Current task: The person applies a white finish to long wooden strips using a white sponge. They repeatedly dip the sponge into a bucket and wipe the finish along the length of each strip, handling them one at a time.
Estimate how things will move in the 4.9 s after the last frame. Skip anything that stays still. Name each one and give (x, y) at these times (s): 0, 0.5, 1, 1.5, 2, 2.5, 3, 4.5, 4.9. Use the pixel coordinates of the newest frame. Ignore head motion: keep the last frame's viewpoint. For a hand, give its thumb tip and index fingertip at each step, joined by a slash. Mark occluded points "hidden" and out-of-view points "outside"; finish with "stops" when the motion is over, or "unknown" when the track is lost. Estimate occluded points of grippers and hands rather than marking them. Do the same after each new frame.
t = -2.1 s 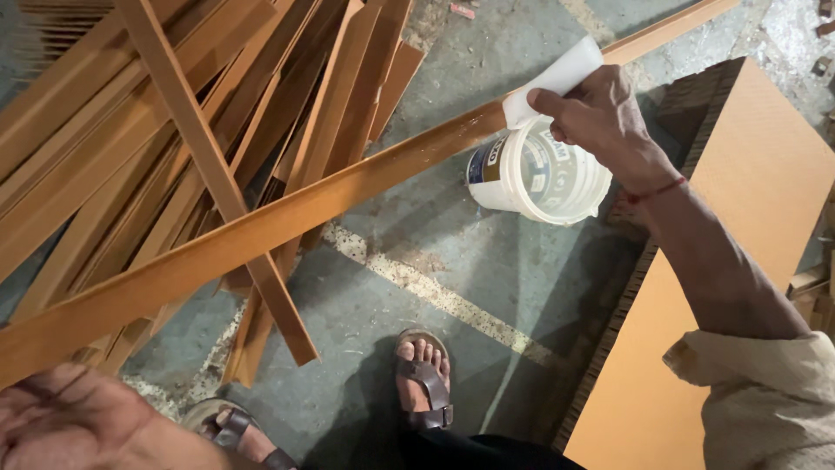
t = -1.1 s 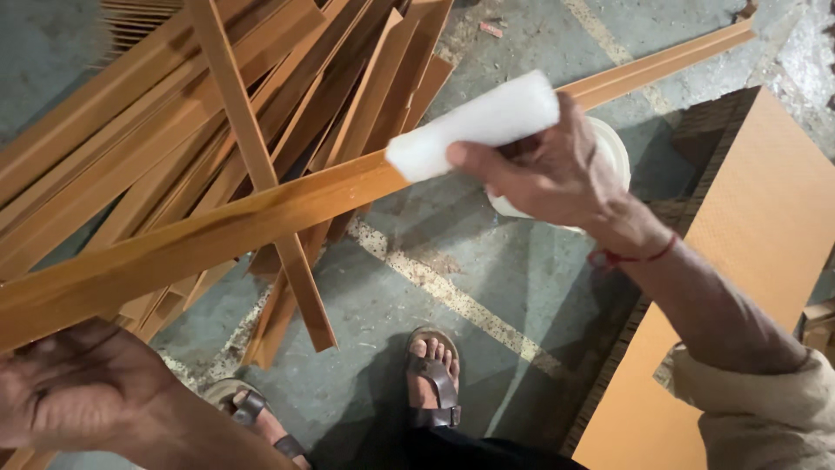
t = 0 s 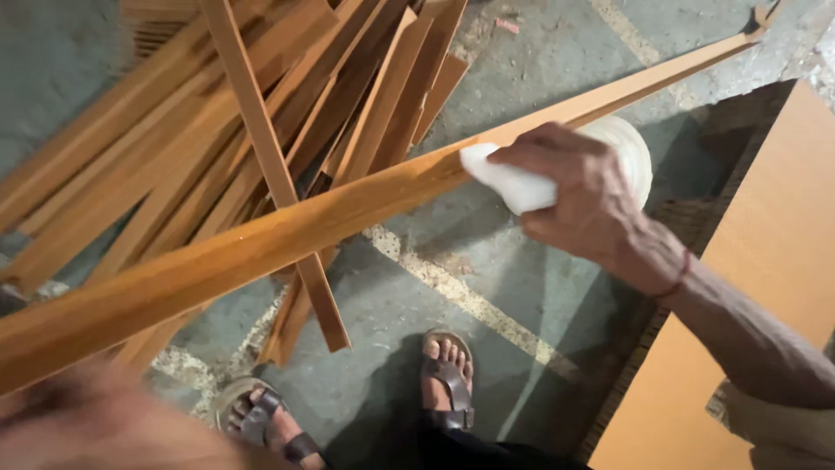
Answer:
long brown angled strip: hidden (339, 207) (342, 207) (355, 176) (390, 188) stops
white foam sponge: (511, 180) (422, 198) (496, 156) (627, 171) (603, 174) (581, 184) hidden (566, 198) (678, 189)
white plastic bucket with blue label: (590, 170) (590, 170) (590, 170) (590, 170) (590, 170) (580, 185) (579, 196) (554, 201) (588, 188)
right hand: (526, 201)/(494, 157) (429, 207)/(401, 175) (509, 179)/(492, 142) (609, 184)/(621, 161) (599, 189)/(606, 161) (591, 200)/(571, 179) (559, 224)/(555, 218) (599, 209)/(579, 189) (705, 197)/(699, 180)

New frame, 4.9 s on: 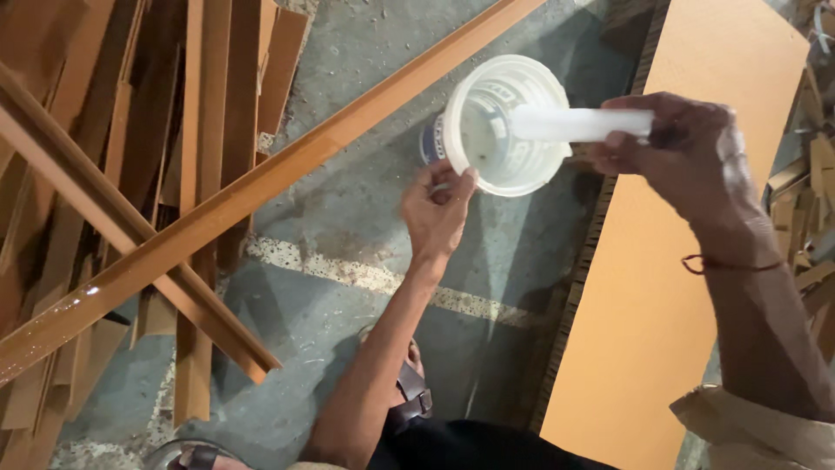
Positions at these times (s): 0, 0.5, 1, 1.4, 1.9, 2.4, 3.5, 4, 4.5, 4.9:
long brown angled strip: (274, 174) (274, 174) (241, 206) (218, 224) (176, 257) (139, 288) outside (64, 348) (111, 332) (123, 355)
white foam sponge: (581, 124) (608, 130) (528, 121) (353, 140) (285, 167) (197, 260) (273, 128) (347, 93) (373, 103) (309, 183)
white plastic bucket with blue label: (498, 128) (469, 135) stops
left hand: (469, 175)/(456, 162) (312, 205)/(286, 171) (280, 244)/(241, 207) (227, 256)/(217, 236) (188, 287)/(183, 274) (157, 307)/(155, 284) outside outside outside outside
right hand: (610, 131)/(604, 108) (654, 145)/(646, 124) (587, 123)/(566, 99) (396, 140)/(375, 112) (327, 170)/(296, 146) (239, 260)/(194, 248) (275, 145)/(242, 117) (324, 120)/(332, 81) (357, 139)/(355, 100) (307, 197)/(282, 171)

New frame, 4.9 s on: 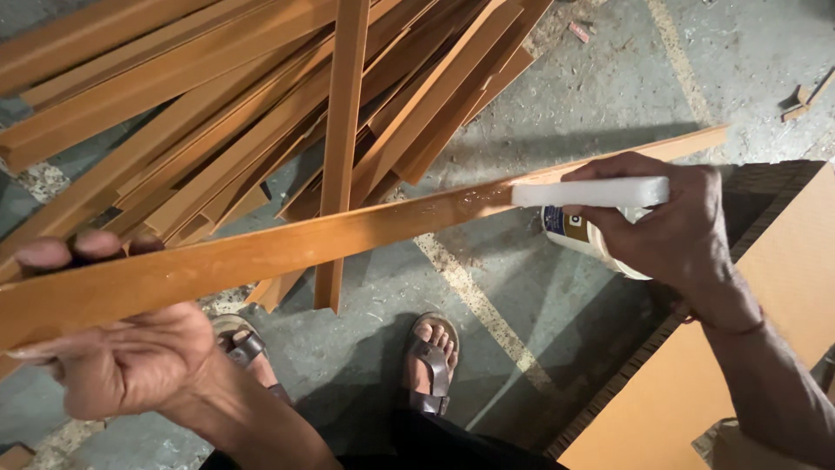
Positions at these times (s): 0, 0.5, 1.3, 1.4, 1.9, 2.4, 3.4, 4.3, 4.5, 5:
long brown angled strip: (359, 231) (352, 234) (236, 260) (235, 257) (263, 250) (183, 262) outside (96, 287) (111, 278) (19, 286)
white foam sponge: (590, 193) (524, 207) (307, 269) (321, 263) (535, 220) (293, 336) outside (429, 233) (284, 277) outside
left hand: (79, 307)/(31, 281) (104, 311)/(9, 283) (102, 319)/outside (100, 312)/outside (105, 316)/(19, 260) (125, 320)/(50, 250) (154, 315)/(128, 280) (160, 305)/(86, 245) (164, 301)/(99, 244) (177, 276)/(156, 220)
right hand: (574, 201)/(577, 174) (512, 208)/(511, 196) (314, 284)/(269, 228) (340, 275)/(298, 222) (533, 241)/(519, 190) (323, 354)/(250, 281) outside (409, 245)/(372, 223) (238, 329)/(181, 284) outside

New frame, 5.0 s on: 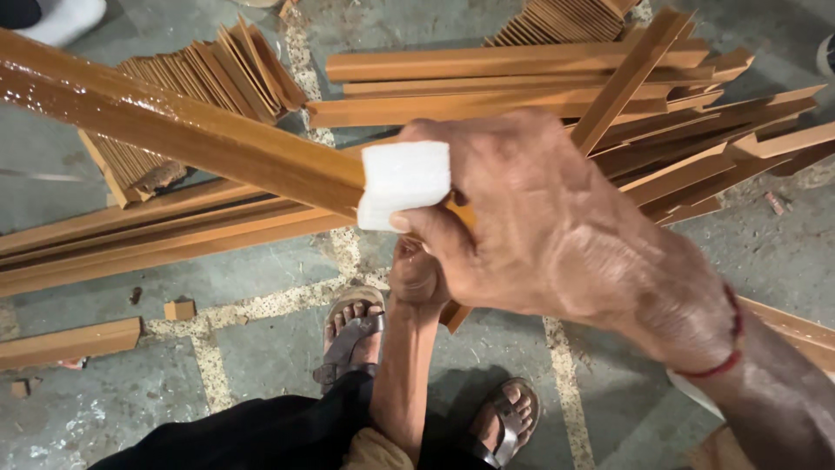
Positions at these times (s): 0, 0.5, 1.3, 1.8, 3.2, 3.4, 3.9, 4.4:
long brown angled strip: (359, 185) (430, 213) (464, 215) (464, 213) (557, 234) (549, 226) (544, 219) (533, 217)
white foam sponge: (404, 184) (566, 236) (717, 317) (556, 259) (721, 382) (655, 363) (609, 331) (679, 347)
left hand: (443, 232)/(442, 189) (446, 238)/(445, 183) (435, 230)/(425, 174) (435, 229)/(429, 170) (419, 202)/(394, 155) (417, 207)/(403, 144) (423, 207)/(396, 140) (418, 202)/(387, 146)
right hand: (416, 211)/(414, 166) (593, 272)/(573, 223) (644, 284)/(621, 264) (582, 259)/(557, 232) (724, 376)/(728, 338) (650, 364)/(659, 334) (616, 333)/(619, 302) (656, 355)/(686, 327)

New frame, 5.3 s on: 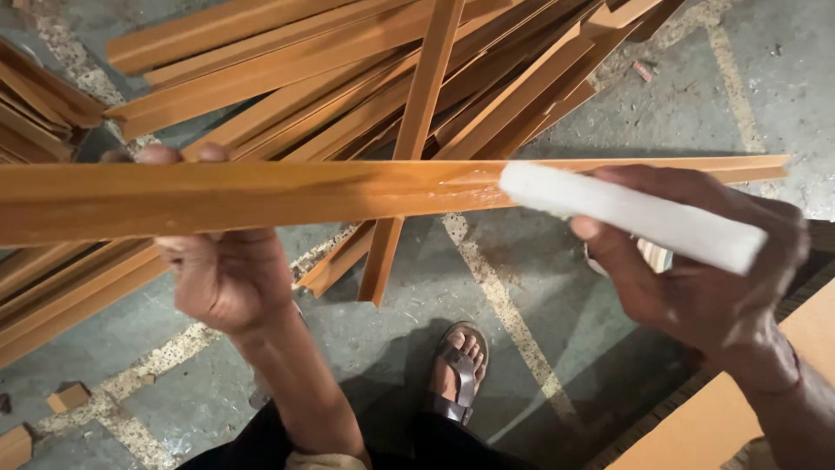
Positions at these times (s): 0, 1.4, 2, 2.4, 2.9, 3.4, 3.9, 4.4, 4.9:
long brown angled strip: (378, 189) (391, 207) (356, 215) (345, 225) (319, 225) (341, 215) (397, 209) (419, 206) (372, 211)
white foam sponge: (631, 215) (518, 239) (538, 225) (610, 214) (397, 250) (499, 227) (638, 199) (635, 192) (511, 204)
left hand: (197, 228)/(134, 182) (172, 262)/(111, 219) (165, 260)/(109, 202) (138, 286)/(93, 229) (122, 288)/(103, 232) (139, 275)/(116, 222) (196, 264)/(130, 205) (180, 258)/(127, 214) (188, 261)/(125, 231)
right hand: (576, 234)/(592, 194) (518, 268)/(506, 208) (538, 249)/(521, 204) (589, 228)/(580, 195) (408, 267)/(384, 204) (502, 257)/(488, 194) (626, 212)/(631, 174) (605, 196)/(623, 184) (479, 217)/(479, 186)

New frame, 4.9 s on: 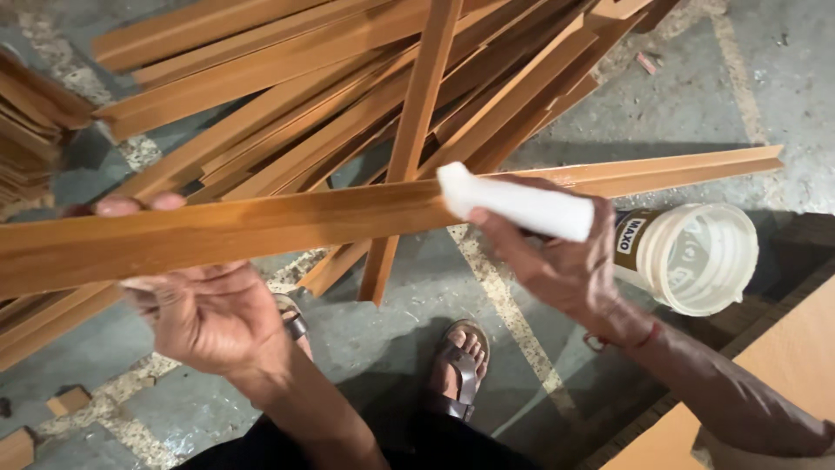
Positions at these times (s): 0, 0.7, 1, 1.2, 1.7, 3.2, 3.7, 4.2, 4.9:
long brown angled strip: (372, 211) (331, 223) (342, 219) (339, 218) (312, 227) (438, 190) (458, 174) (451, 182) (429, 185)
white foam sponge: (515, 204) (403, 225) (445, 234) (517, 224) (348, 246) (808, 265) (695, 270) (638, 268) (651, 282)
left hand: (183, 269)/(117, 240) (136, 278)/(66, 235) (138, 278)/(70, 228) (139, 277)/(68, 223) (125, 278)/(54, 235) (146, 235)/(159, 228) (188, 197)/(205, 191) (179, 196)/(199, 185) (177, 210)/(196, 195)
right hand: (482, 217)/(483, 186) (405, 252)/(377, 194) (453, 258)/(433, 200) (499, 241)/(494, 203) (368, 251)/(330, 224) (766, 269)/(788, 252) (686, 275)/(695, 256) (645, 284)/(633, 265) (658, 299)/(642, 282)

